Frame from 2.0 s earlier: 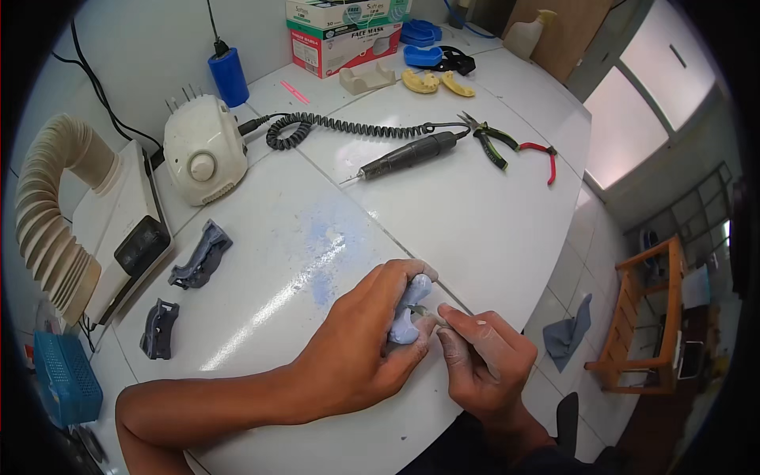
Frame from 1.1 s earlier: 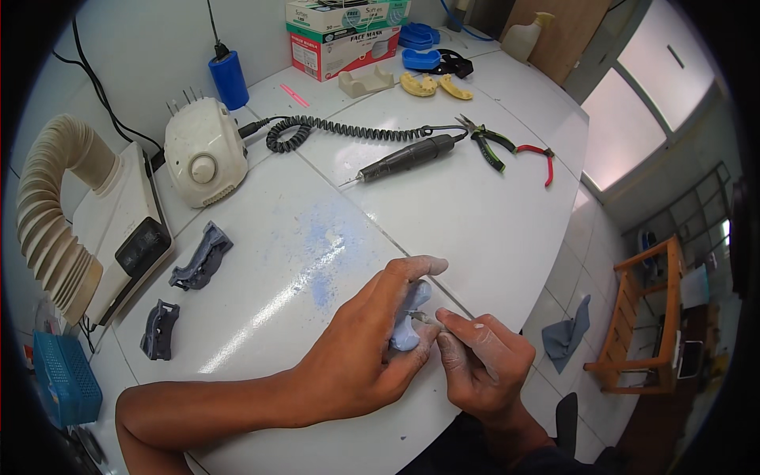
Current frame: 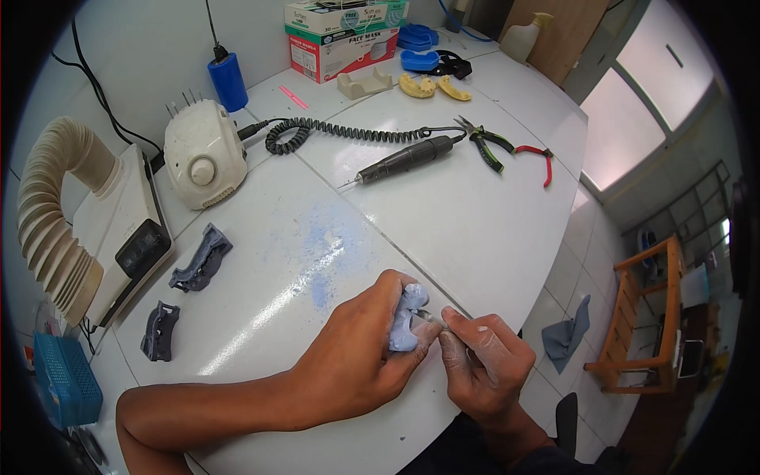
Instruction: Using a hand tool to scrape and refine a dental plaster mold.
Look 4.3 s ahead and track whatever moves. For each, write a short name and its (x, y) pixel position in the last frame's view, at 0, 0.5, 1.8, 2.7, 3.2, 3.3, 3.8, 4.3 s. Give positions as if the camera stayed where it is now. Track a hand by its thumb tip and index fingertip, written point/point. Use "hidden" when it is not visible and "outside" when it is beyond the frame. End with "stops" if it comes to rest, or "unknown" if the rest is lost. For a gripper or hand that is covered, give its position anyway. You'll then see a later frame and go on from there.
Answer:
light blue dental plaster mold: (406, 317) (408, 320) (404, 322) (407, 320) (400, 323) (399, 318) (367, 263) (392, 283)
metal scraping knife: (443, 325) (440, 329) (448, 326) (445, 328) (448, 323) (451, 322) (442, 314) (483, 294)
left hand: (432, 331)/(414, 302) (432, 337)/(423, 298) (435, 336)/(410, 313) (433, 338)/(418, 308) (435, 336)/(409, 314) (439, 336)/(404, 311) (400, 273)/(387, 224) (433, 322)/(412, 248)
right hand: (441, 337)/(447, 308) (440, 343)/(444, 315) (441, 337)/(449, 308) (441, 340)/(447, 310) (443, 336)/(452, 307) (446, 333)/(454, 307) (448, 333)/(442, 302) (484, 306)/(482, 292)

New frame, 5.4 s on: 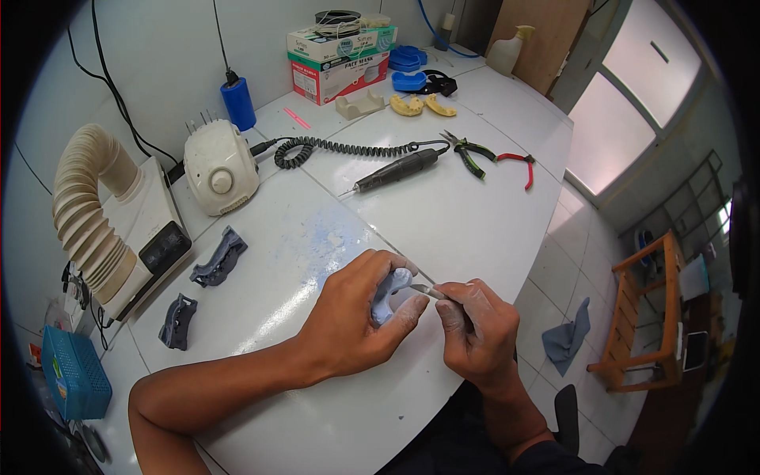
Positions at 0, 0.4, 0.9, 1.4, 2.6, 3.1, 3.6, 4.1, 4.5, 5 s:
metal scraping knife: (442, 297) (437, 301) (436, 303) (433, 300) (430, 306) stops
left hand: (417, 304)/(408, 272) (414, 306)/(411, 276) (413, 307)/(406, 286) (413, 303)/(404, 286) (414, 310)/(404, 294) (416, 314)/(410, 295) (417, 314)/(410, 298) unknown
right hand: (440, 303)/(441, 287) (436, 310)/(440, 293) (433, 309)/(438, 293) (433, 310)/(434, 287) (431, 316)/(431, 289) stops

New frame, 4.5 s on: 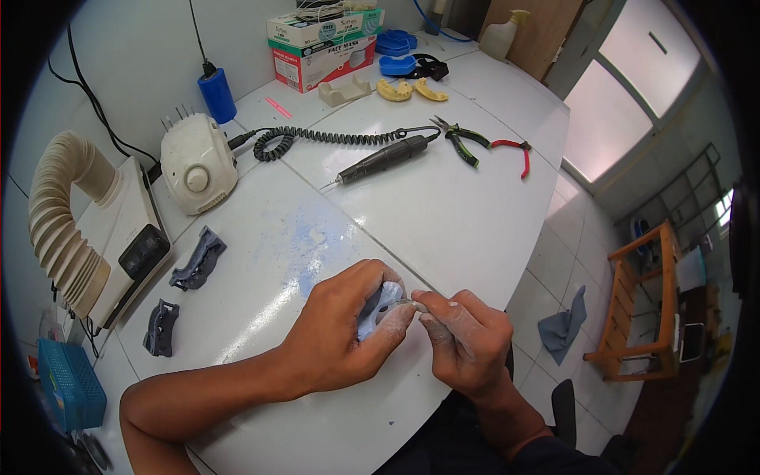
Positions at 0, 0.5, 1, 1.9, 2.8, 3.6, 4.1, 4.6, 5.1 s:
light blue dental plaster mold: (376, 309) (377, 310) (378, 311) (378, 313) (378, 313) (377, 312) (368, 296) (370, 276) (371, 272)
metal scraping knife: (420, 306) (422, 306) (421, 310) (421, 311) (421, 311) (426, 305) (438, 285) (444, 279) (455, 266)
left hand: (405, 315)/(395, 300) (406, 315)/(396, 304) (406, 318)/(395, 303) (406, 318)/(396, 301) (403, 319)/(396, 299) (408, 316)/(392, 302) (406, 312)/(386, 275) (406, 312)/(380, 245) (423, 310)/(386, 240)
right hand: (420, 319)/(419, 290) (421, 317)/(420, 289) (419, 319)/(419, 294) (419, 320)/(419, 295) (419, 322)/(418, 295) (421, 317)/(422, 290) (449, 303)/(444, 264) (456, 298)/(447, 263) (454, 276)/(451, 250)

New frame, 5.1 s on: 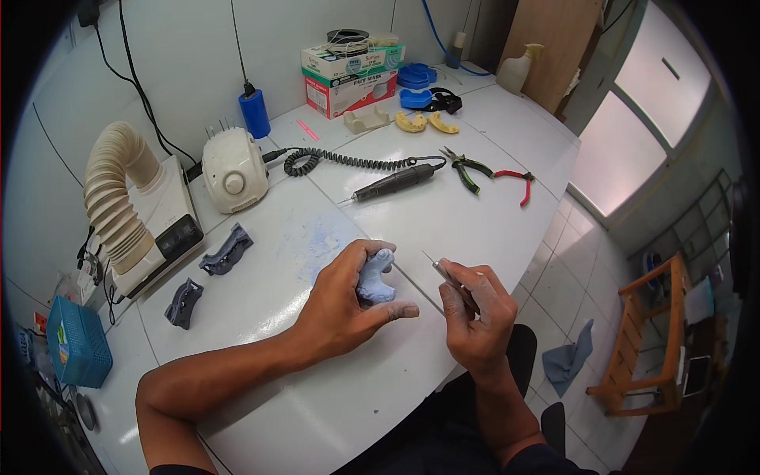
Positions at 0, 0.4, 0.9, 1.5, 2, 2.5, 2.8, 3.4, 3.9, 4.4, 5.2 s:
metal scraping knife: (448, 277) (422, 273) (444, 268) (422, 278) (411, 285) (412, 289) (412, 285) (422, 281) (414, 290) (412, 290) (418, 282)
left hand: (416, 313)/(390, 251) (406, 302)/(381, 238) (406, 301)/(389, 236) (404, 305)/(391, 243) (398, 305)/(393, 245) (403, 307)/(396, 246) (405, 305)/(395, 248) (412, 307)/(399, 262) (405, 308)/(394, 249) (404, 310)/(397, 249) (406, 301)/(397, 250)
right hand: (447, 287)/(444, 262) (425, 283)/(419, 256) (444, 280)/(442, 255) (432, 288)/(423, 259) (423, 296)/(411, 268) (423, 300)/(409, 273) (424, 299)/(409, 271) (436, 293)/(423, 267) (424, 303)/(410, 273) (427, 302)/(410, 274) (433, 295)/(417, 269)

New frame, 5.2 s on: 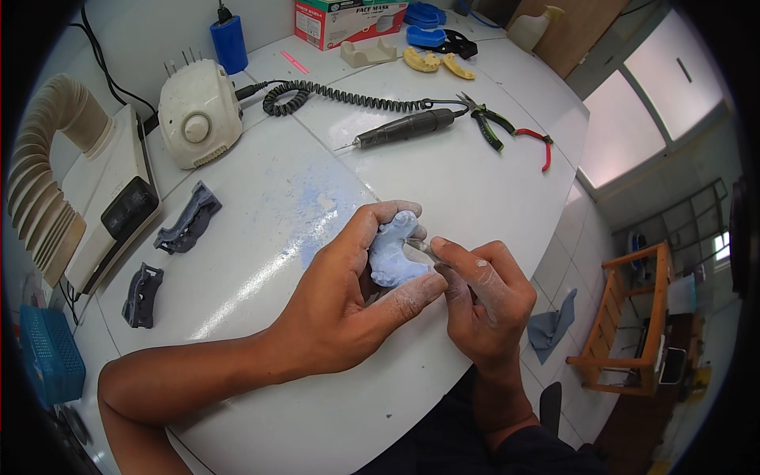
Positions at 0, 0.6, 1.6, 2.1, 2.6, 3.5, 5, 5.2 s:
metal scraping knife: (437, 255) (444, 247) (427, 268) (429, 259) (436, 257) (443, 253) stops
right hand: (452, 270)/(440, 241) (451, 264)/(451, 230) (439, 278)/(429, 250) (444, 272)/(431, 246) (446, 271)/(436, 243) (449, 265)/(449, 231) stops

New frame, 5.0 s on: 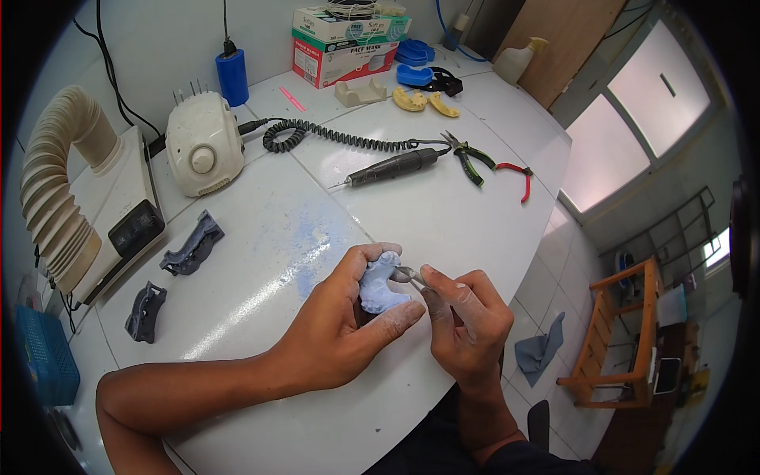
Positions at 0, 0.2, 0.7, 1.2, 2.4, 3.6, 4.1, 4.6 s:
light blue dental plaster mold: (380, 285) (380, 284) (380, 282) (380, 293) (366, 295) (367, 296) (371, 294) (373, 292)
metal scraping knife: (424, 283) (424, 282) (428, 280) (443, 270) (417, 301) stops
left hand: (418, 310)/(400, 253) (417, 310)/(400, 253) (415, 305)/(403, 253) (412, 314)/(403, 265) (407, 307)/(392, 282) (407, 302)/(393, 283) (401, 303)/(398, 278) (403, 299)/(413, 265)
right hand: (429, 294)/(428, 263) (430, 292)/(429, 262) (434, 289)/(432, 265) (442, 283)/(448, 252) (414, 306)/(416, 285) (410, 307)/(414, 283) (413, 306)/(415, 281) (415, 305)/(420, 280)

